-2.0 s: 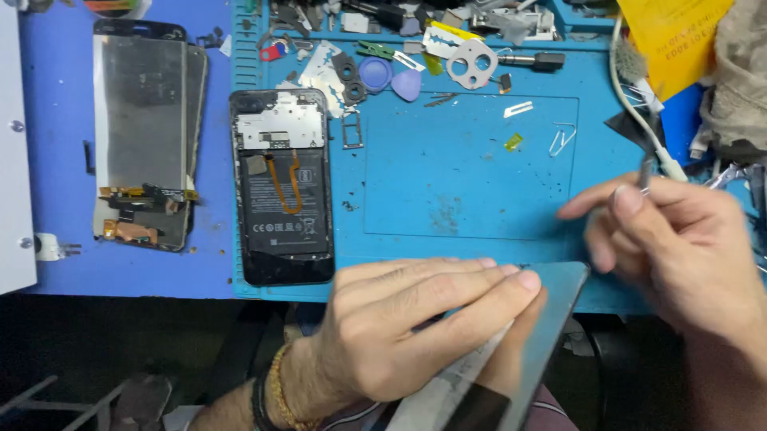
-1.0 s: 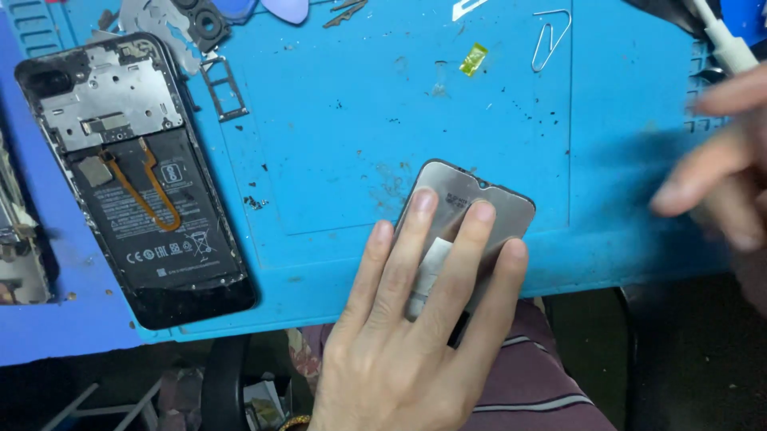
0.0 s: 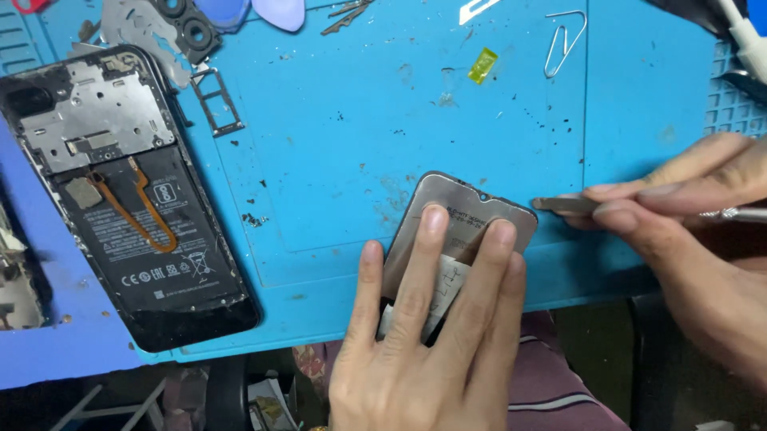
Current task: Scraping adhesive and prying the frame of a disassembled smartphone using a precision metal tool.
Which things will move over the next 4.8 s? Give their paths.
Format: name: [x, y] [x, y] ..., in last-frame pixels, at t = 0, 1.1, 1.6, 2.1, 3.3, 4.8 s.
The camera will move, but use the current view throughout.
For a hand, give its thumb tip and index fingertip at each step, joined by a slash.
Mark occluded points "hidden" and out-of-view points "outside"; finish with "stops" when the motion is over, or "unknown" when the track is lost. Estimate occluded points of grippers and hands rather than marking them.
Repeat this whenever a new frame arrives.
smartphone display panel with silver back: [436, 297] [455, 303] [454, 301] [459, 306] [459, 319] [474, 318]
metal precision scraper tool: [707, 214] hidden hidden [724, 213] [760, 229] [753, 227]
left hand: [505, 295]/[526, 259] [521, 302]/[541, 266] [519, 302]/[540, 265] [523, 310]/[542, 267] [528, 343]/[546, 280] [542, 348]/[557, 276]

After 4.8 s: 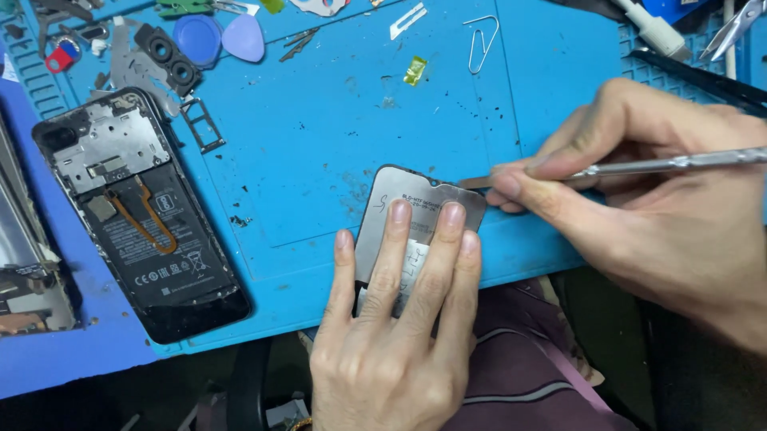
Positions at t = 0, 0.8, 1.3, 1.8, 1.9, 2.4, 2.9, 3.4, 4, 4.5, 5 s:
metal precision scraper tool: [623, 169] [627, 166] [640, 173] [637, 172] [617, 164] [632, 171] [645, 165] [699, 161] [677, 220] [645, 207] [609, 186]
left hand: [458, 293]/[477, 235] [457, 290]/[475, 237] [461, 287]/[476, 237] [457, 291]/[476, 235] [461, 290]/[476, 236] [465, 293]/[479, 238] [462, 295]/[480, 238] [454, 295]/[481, 240] [483, 286]/[480, 229] [491, 276]/[481, 214] [459, 280]/[470, 213]
right hand: [493, 169]/[557, 190] [489, 167]/[552, 187] [508, 181]/[568, 194] [497, 170]/[566, 190] [490, 168]/[553, 188] [495, 170]/[559, 194] [511, 170]/[574, 190] [557, 156]/[636, 166] [566, 205]/[625, 209] [542, 204]/[605, 207] [514, 194]/[569, 190]

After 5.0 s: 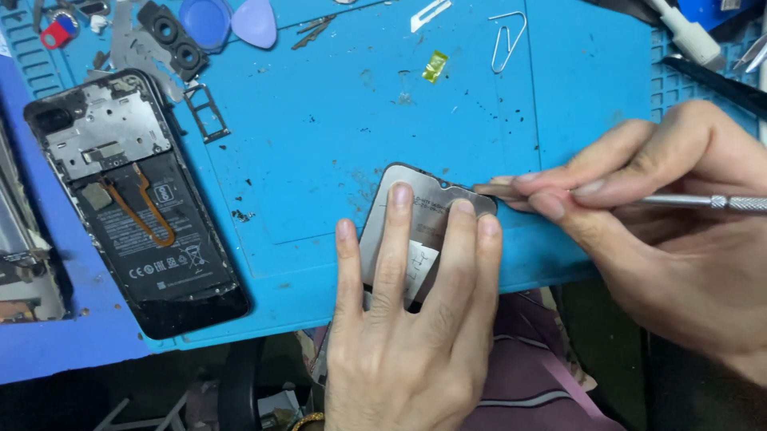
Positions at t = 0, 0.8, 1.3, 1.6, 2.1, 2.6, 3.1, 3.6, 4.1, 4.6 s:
smartphone display panel with silver back: [410, 278] [408, 282] [401, 278] [402, 279] [397, 276] [399, 275] [394, 279] [392, 277] [390, 282] [388, 284]
metal precision scraper tool: [645, 199] [632, 163] [610, 153] [617, 151] [614, 149] [611, 152] [612, 159] [613, 179] [620, 214] [611, 212]
left hand: [482, 290]/[494, 219] [477, 291]/[495, 225] [476, 292]/[490, 221] [473, 290]/[489, 219] [474, 286]/[487, 219] [474, 281]/[487, 220] [469, 281]/[484, 221] [469, 272]/[478, 223] [464, 285]/[474, 217] [461, 291]/[474, 217]
right hand: [540, 200]/[602, 201] [533, 183]/[592, 181] [509, 168]/[573, 167] [507, 164]/[573, 162] [521, 162]/[582, 149] [509, 157]/[580, 150] [511, 155]/[572, 153] [515, 167]/[548, 187] [519, 180]/[511, 198] [504, 169]/[514, 211]

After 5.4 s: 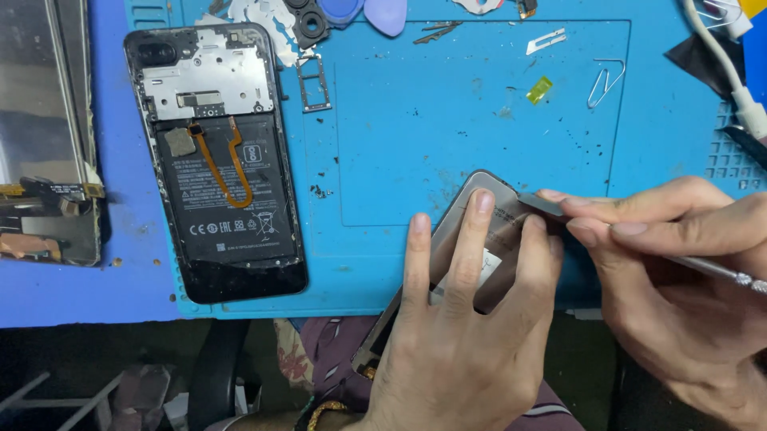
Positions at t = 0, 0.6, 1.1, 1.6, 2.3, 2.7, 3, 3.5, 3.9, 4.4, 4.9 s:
smartphone display panel with silver back: [463, 283] [463, 282] [471, 277] [483, 275] [490, 275] [480, 280] [467, 275] [462, 287] [458, 290] [463, 284] [462, 282]
metal precision scraper tool: [677, 259] [679, 243] [692, 216] [696, 200] [704, 209] [744, 213] [716, 295] [658, 319] [659, 317] [667, 309] [640, 326]
left hand: [542, 299]/[552, 231] [546, 297]/[559, 227] [557, 289]/[565, 235] [570, 295]/[574, 236] [558, 293]/[578, 239] [524, 311]/[566, 259] [476, 328]/[550, 284] [520, 326]/[555, 286] [517, 324]/[555, 286] [522, 325]/[556, 284] [527, 320]/[555, 286]
right hand: [588, 206]/[572, 225] [576, 199]/[591, 237] [590, 203]/[659, 207] [586, 194]/[648, 200] [589, 198]/[652, 208] [619, 187]/[704, 210] [602, 245]/[656, 278] [565, 266]/[560, 280] [563, 256]/[566, 265] [571, 257]/[577, 287] [567, 289]/[535, 270]

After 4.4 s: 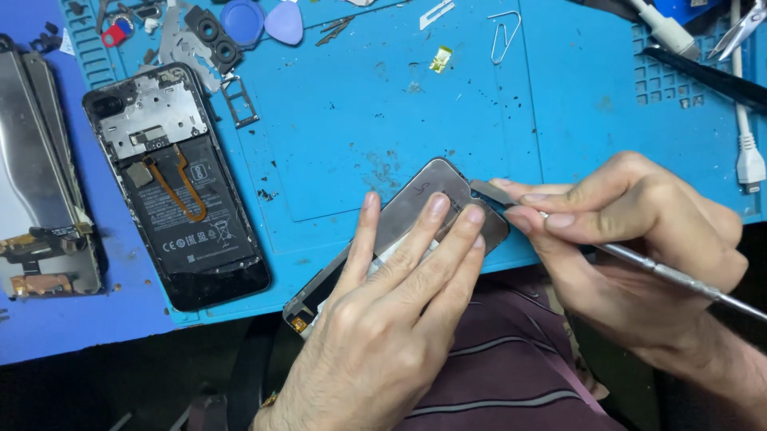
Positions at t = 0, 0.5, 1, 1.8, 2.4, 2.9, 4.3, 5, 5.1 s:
smartphone display panel with silver back: [395, 257] [398, 256] [397, 254] [393, 269] [387, 263] [397, 261] [392, 236] [405, 244] [405, 244]
metal precision scraper tool: [618, 250] [611, 275] [621, 267] [579, 183] [589, 168] [668, 196] [683, 213] [621, 253] [621, 259]
left hand: [455, 286]/[486, 242] [461, 281]/[488, 245] [461, 283]/[486, 247] [446, 322]/[476, 294] [446, 301]/[468, 279] [453, 306]/[477, 279] [474, 282]/[456, 212] [462, 263]/[487, 211] [469, 264]/[486, 207]
right hand: [519, 217]/[529, 245] [535, 251]/[500, 238] [529, 243]/[505, 240] [471, 215]/[480, 198] [520, 149]/[532, 163] [558, 204]/[559, 198] [610, 185]/[616, 199] [549, 232]/[565, 234] [552, 235]/[571, 241]

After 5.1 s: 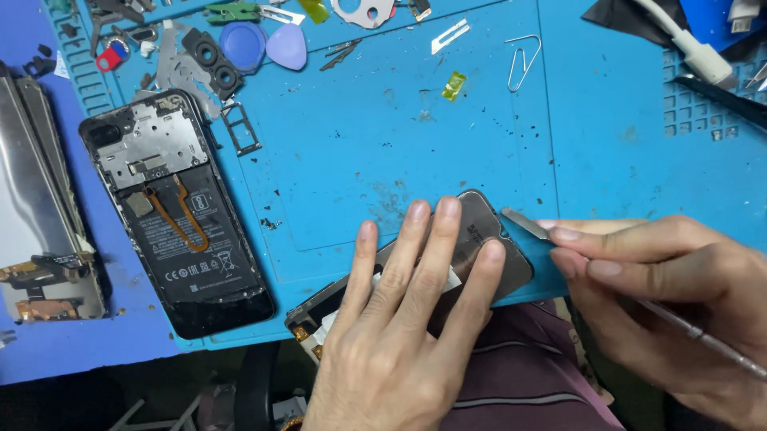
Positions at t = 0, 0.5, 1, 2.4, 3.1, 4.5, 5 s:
smartphone display panel with silver back: [411, 280] [411, 290] [418, 290] [420, 290] [415, 297] [401, 298] [401, 293]
metal precision scraper tool: [641, 300] [640, 322] [650, 327] [651, 317] [669, 331] [663, 323] [657, 302]
left hand: [478, 303]/[499, 245] [470, 316]/[502, 255] [488, 320]/[509, 257] [492, 322]/[511, 254] [487, 319]/[514, 259] [480, 317]/[500, 261] [476, 318]/[499, 259]
right hand: [567, 266]/[588, 278] [566, 267]/[551, 262] [564, 285]/[556, 279] [602, 293]/[571, 278] [548, 270]/[585, 302] [533, 264]/[572, 292] [535, 257]/[574, 281]

